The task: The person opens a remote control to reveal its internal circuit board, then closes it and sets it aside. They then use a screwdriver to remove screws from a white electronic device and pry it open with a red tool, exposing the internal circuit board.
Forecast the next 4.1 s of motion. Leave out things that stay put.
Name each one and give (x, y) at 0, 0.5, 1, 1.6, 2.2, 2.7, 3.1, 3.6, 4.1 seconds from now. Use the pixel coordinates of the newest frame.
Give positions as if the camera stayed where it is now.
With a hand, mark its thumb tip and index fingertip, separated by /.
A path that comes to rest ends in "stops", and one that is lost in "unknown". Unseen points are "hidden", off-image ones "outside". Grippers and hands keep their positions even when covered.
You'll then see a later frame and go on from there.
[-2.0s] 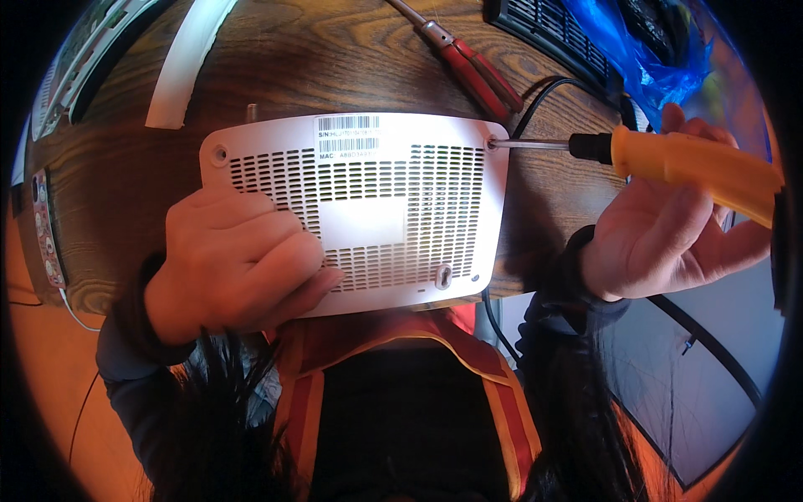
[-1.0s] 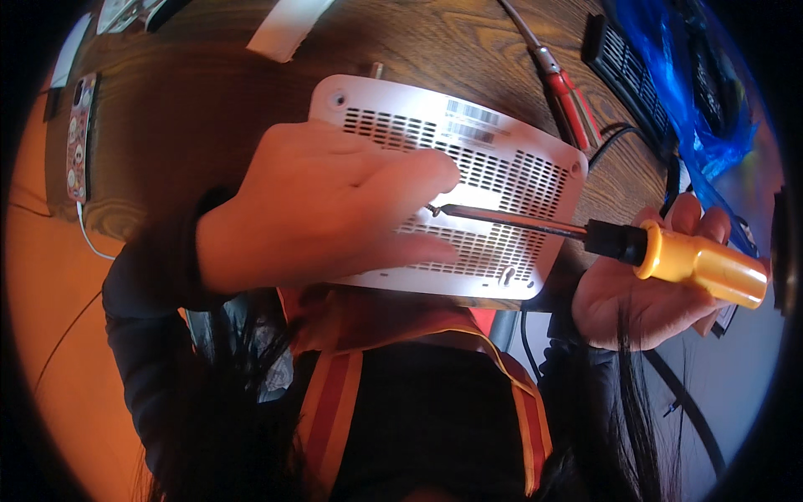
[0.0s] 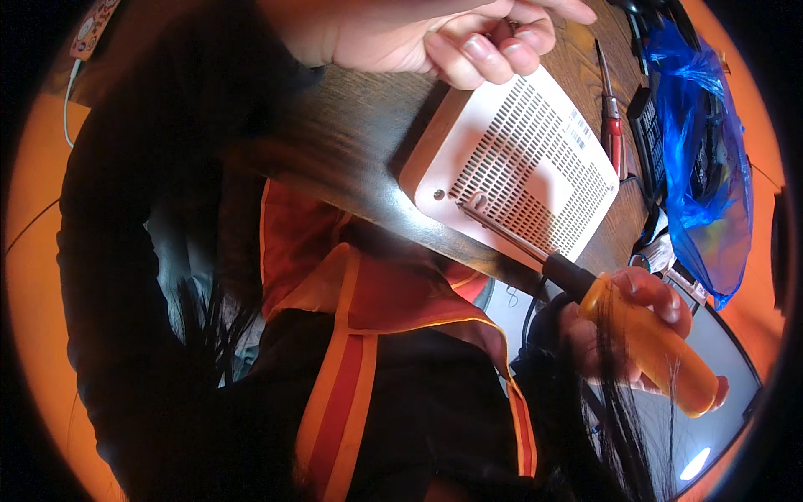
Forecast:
yellow-handled screwdriver: (605, 305) (589, 289) (592, 278) (592, 275) (544, 466) (539, 466) (632, 266) (619, 241) (604, 264)
white vented electronic device: (527, 169) (514, 169) (514, 168) (515, 164) (516, 169) (513, 165) (514, 162) (514, 155) (514, 154)
small metal screw: (439, 195) (439, 195) (439, 195) (439, 195) (439, 195) (439, 195) (439, 195) (439, 195) (446, 170)
left hand: (582, 12)/(542, 25) (594, 31)/(545, 82) (586, 34)/(527, 71) (586, 40)/(552, 60) (590, 42)/(543, 57) (590, 31)/(530, 51) (587, 21)/(535, 48) (576, 13)/(561, 51) (597, 26)/(571, 65)
right hand: (645, 403)/(711, 360) (622, 406)/(688, 339) (625, 408)/(685, 316) (602, 401)/(645, 272) outside outside (684, 406)/(744, 312) (678, 345)/(749, 275) (623, 397)/(740, 336)

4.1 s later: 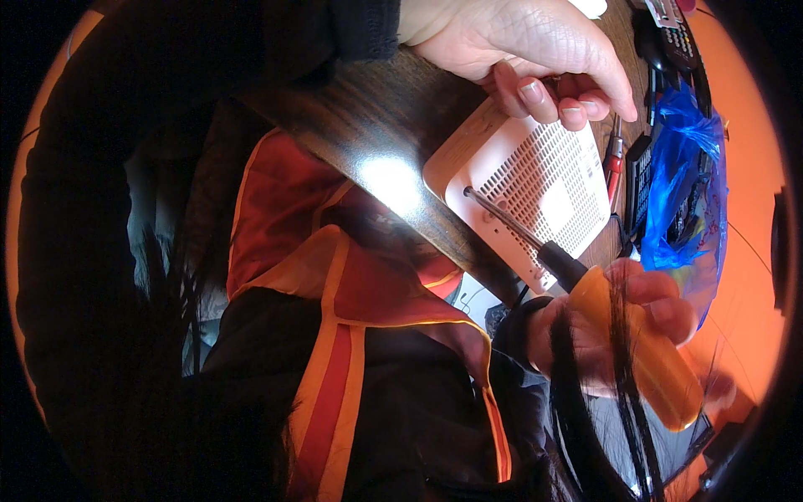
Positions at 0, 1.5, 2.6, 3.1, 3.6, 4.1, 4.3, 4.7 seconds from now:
left hand: (633, 105)/(601, 131) (621, 104)/(586, 107) (629, 99)/(583, 100) (630, 100)/(581, 104) (628, 100)/(582, 108) (627, 99)/(580, 106) (636, 101)/(575, 104) (642, 93)/(582, 100)
right hand: (600, 401)/(693, 365) (606, 417)/(705, 419) (625, 414)/(710, 394) (635, 416)/(712, 388) (643, 412)/(711, 381) (650, 414)/(711, 379) (649, 413)/(708, 379) (665, 420)/(718, 379)

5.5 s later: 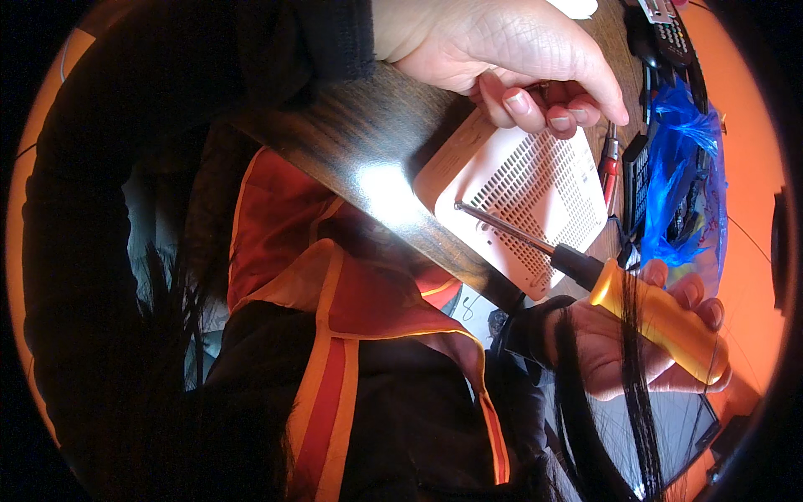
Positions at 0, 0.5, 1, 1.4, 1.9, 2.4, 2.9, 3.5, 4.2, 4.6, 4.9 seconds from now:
yellow-handled screwdriver: (607, 285) (608, 285) (610, 290) (607, 289) (605, 298) (602, 303) (611, 283) (606, 297) (591, 315) (594, 308) (603, 288)
left hand: (621, 100)/(559, 112) (624, 102)/(564, 112) (624, 105)/(575, 116) (626, 104)/(570, 115) (627, 106)/(566, 112) (627, 104)/(579, 115) stops
right hand: (665, 359)/(731, 364) (667, 358)/(731, 370) (675, 380)/(716, 375) (669, 379)/(706, 372) (660, 395)/(710, 410) (676, 442)/(719, 390) (670, 384)/(729, 355) (670, 413)/(717, 367) (617, 432)/(697, 419) (616, 423)/(686, 424) (641, 421)/(716, 388)

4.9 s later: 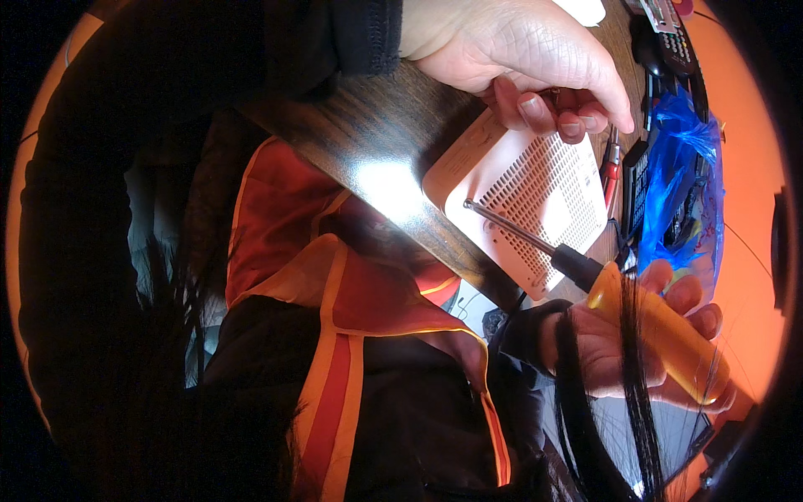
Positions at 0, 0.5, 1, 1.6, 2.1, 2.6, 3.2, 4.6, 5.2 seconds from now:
yellow-handled screwdriver: (606, 289) (682, 298) (661, 245) (591, 342) (584, 329) (590, 331) (593, 334) (600, 344) (598, 342)
small metal screw: (467, 203) (554, 194) (602, 151) hidden hidden hidden hidden hidden hidden
left hand: (630, 119)/(585, 123) (630, 120)/(575, 156) (589, 137)/(548, 157) (582, 40)/(549, 84) (598, 39)/(566, 95) (599, 44)/(566, 95) (599, 46)/(566, 99) unknown
right hand: (643, 416)/(714, 385) (711, 359)/(733, 340) (688, 333)/(718, 324) (609, 379)/(640, 386) (606, 364)/(634, 374) (612, 363)/(644, 377) (607, 369)/(642, 383) (595, 377)/(641, 391) (593, 402)/(640, 413)

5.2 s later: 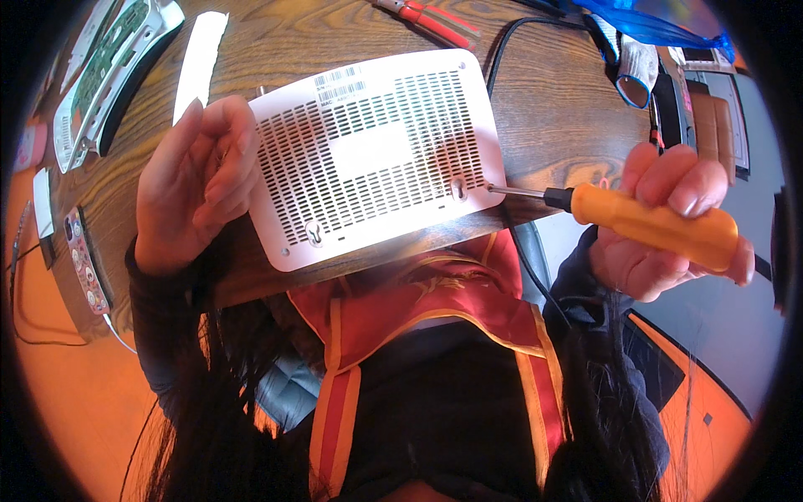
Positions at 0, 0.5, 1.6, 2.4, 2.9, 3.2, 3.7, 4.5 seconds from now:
yellow-handled screwdriver: (602, 208) (602, 213) (606, 206) (606, 185) (624, 186) (613, 179) (606, 199) (604, 213)
right hand: (662, 306)/(757, 275) (681, 275)/(751, 240) (674, 307)/(738, 223) (673, 248)/(749, 188) (692, 204)/(737, 157) (685, 200)/(734, 160) (664, 249)/(746, 213) (669, 277)/(755, 241)

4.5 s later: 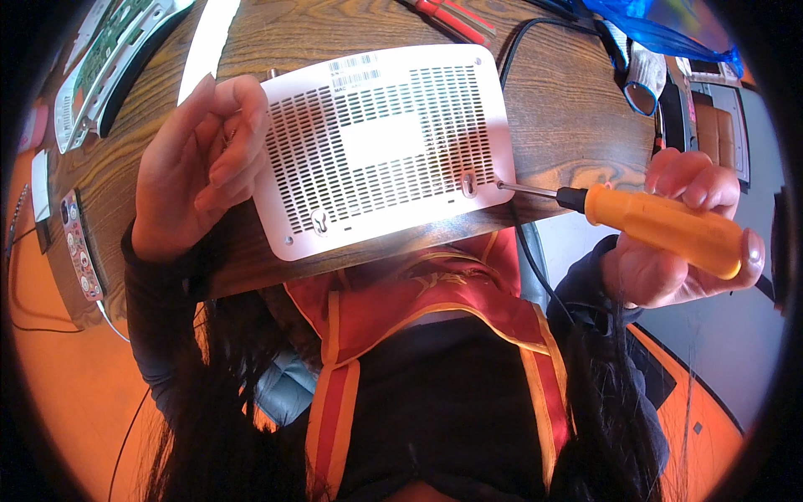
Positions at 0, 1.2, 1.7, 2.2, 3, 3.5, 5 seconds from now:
yellow-handled screwdriver: (612, 208) (613, 201) (611, 203) (613, 188) (634, 180) (521, 37) (637, 93)
right hand: (675, 274)/(758, 240) (688, 273)/(755, 230) (691, 266)/(754, 230) (703, 244)/(759, 198) (717, 206)/(755, 162) (511, 34)/outside unknown

